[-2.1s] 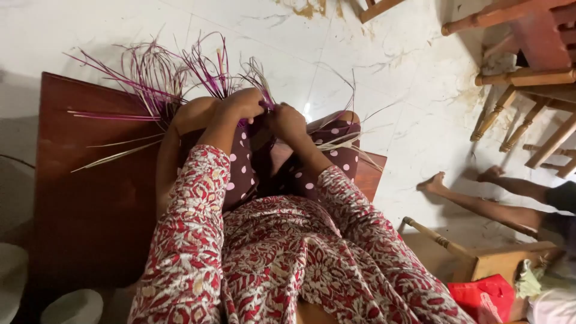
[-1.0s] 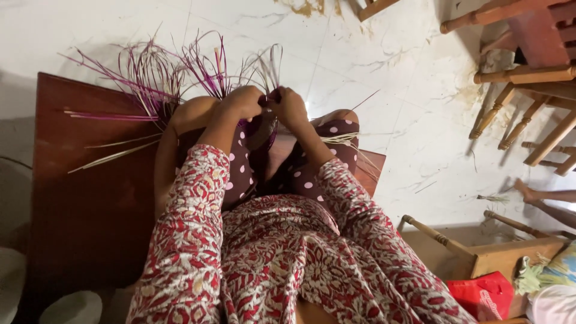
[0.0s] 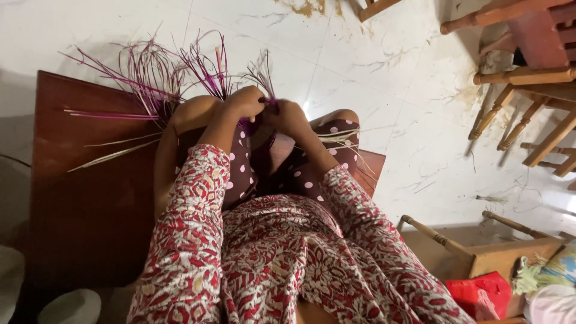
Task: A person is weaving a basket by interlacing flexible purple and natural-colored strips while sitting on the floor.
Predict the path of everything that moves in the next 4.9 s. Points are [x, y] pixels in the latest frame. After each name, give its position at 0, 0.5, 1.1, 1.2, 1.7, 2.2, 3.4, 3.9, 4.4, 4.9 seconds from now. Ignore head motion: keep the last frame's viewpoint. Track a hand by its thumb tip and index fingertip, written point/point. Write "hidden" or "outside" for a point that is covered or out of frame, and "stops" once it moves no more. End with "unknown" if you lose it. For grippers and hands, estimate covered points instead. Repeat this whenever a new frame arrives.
right hand: [265, 118]/[273, 116] [262, 105]/[267, 106] [269, 118]/[276, 115] [271, 115]/[278, 117] [269, 116]/[282, 120] [261, 117]/[271, 125] [268, 101]/[275, 101] [270, 113]/[275, 113] [275, 111]/[278, 112] [269, 104]/[271, 106]

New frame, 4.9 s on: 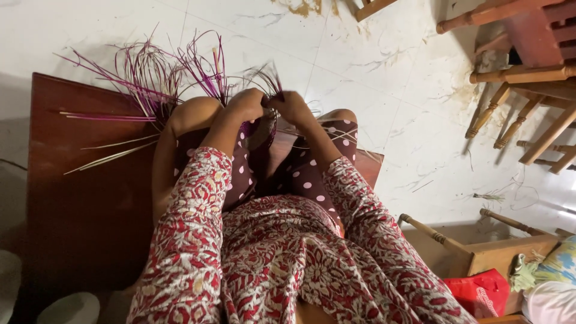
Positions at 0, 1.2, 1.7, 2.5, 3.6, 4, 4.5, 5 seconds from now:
left hand: [260, 111]/[260, 115] [263, 106]/[266, 111] [263, 106]/[264, 111] [268, 108]/[267, 106] [251, 55]/[249, 48] outside [260, 28]/[259, 20] [278, 107]/[272, 110]
right hand: [267, 105]/[269, 107] [264, 116]/[272, 116] [274, 103]/[275, 107] [277, 113]/[280, 117] [302, 161]/[292, 147] [306, 186]/[304, 176] [334, 203]/[331, 202] [289, 113]/[285, 111]

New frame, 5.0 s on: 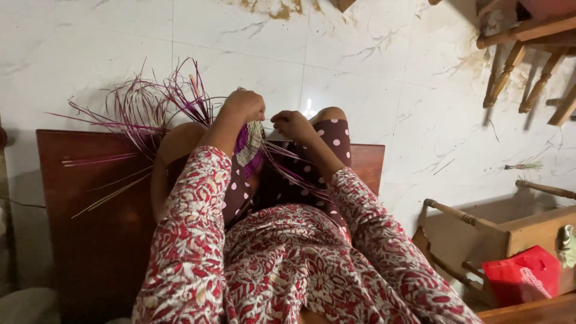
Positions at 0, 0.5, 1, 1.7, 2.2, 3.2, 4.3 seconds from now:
left hand: [264, 117]/[258, 121] [253, 108]/[249, 110] [250, 110]/[247, 110] [255, 104]/[252, 106] [255, 115]/[253, 118] [269, 107]/[252, 116] [254, 122]/[252, 119]
right hand: [275, 121]/[271, 119] [255, 110]/[256, 120] [294, 79]/[294, 83] [263, 110]/[261, 115] [266, 113]/[268, 117] [333, 52]/[337, 57] [273, 77]/[270, 71]

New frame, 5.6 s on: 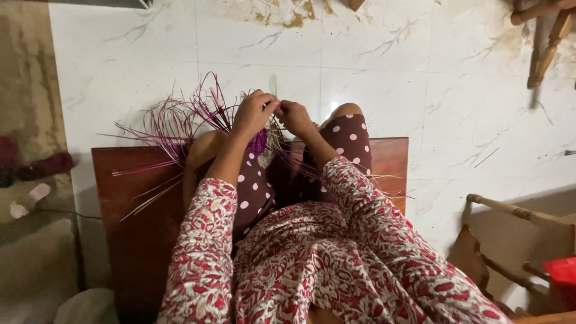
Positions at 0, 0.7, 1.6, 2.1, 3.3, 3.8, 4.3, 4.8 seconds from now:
left hand: [277, 104]/[276, 103] [251, 138]/[250, 138] [248, 142]/[250, 144] [245, 132]/[246, 132] [248, 140]/[250, 143] [239, 169]/[226, 178] [253, 135]/[250, 136] [250, 132]/[249, 134]
right hand: [273, 108]/[275, 114] [274, 113]/[273, 117] [272, 82]/[266, 75] [252, 128]/[253, 124] [255, 108]/[255, 106] [272, 116]/[272, 121] [278, 126]/[285, 134] [332, 157]/[327, 150]

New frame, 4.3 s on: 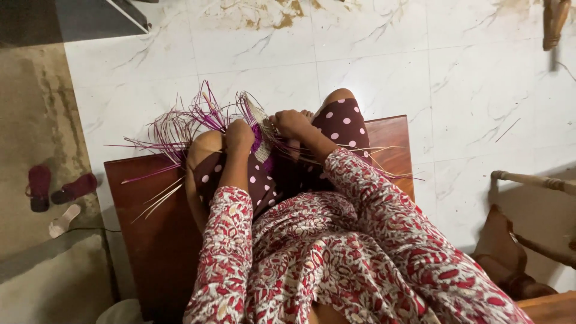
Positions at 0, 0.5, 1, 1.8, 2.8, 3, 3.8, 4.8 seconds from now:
natural-colored weaving strip: hidden hidden hidden hidden hidden hidden [165, 193] [270, 128]
left hand: [247, 131]/[246, 133] [244, 129]/[244, 131] [242, 132]/[245, 134] [242, 132]/[243, 132] [249, 127]/[248, 127] [227, 120]/[226, 121] [187, 174]/[186, 178] [269, 123]/[266, 125]
right hand: [269, 119]/[278, 127] [322, 141]/[318, 135] [278, 113]/[277, 109] [269, 117]/[266, 114] [275, 128]/[273, 121] stops

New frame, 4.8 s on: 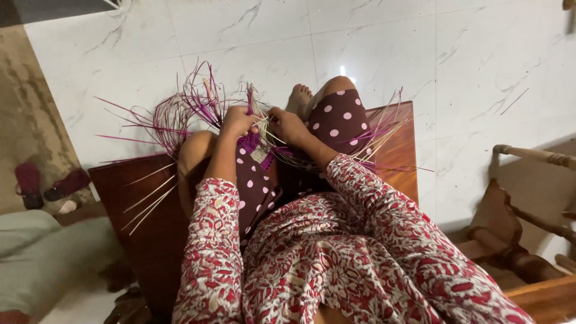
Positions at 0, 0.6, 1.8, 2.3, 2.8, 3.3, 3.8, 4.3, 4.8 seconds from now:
partly woven purple and natural basket: [256, 141] [254, 141] [244, 139] stops
left hand: [260, 118]/[258, 119] [232, 108]/[234, 104] [229, 119]/[236, 121] [240, 128]/[245, 125] [243, 129]/[241, 130] [244, 127]/[246, 127] [244, 127]/[245, 130] [247, 131]/[243, 132] [239, 126]/[243, 131]
right hand: [270, 125]/[267, 117] [261, 123]/[259, 117] [226, 126]/[227, 122] [248, 134]/[255, 133] [242, 120]/[247, 116] [249, 131]/[261, 130] [244, 125]/[252, 118] [249, 125]/[255, 127] [245, 142]/[252, 136]

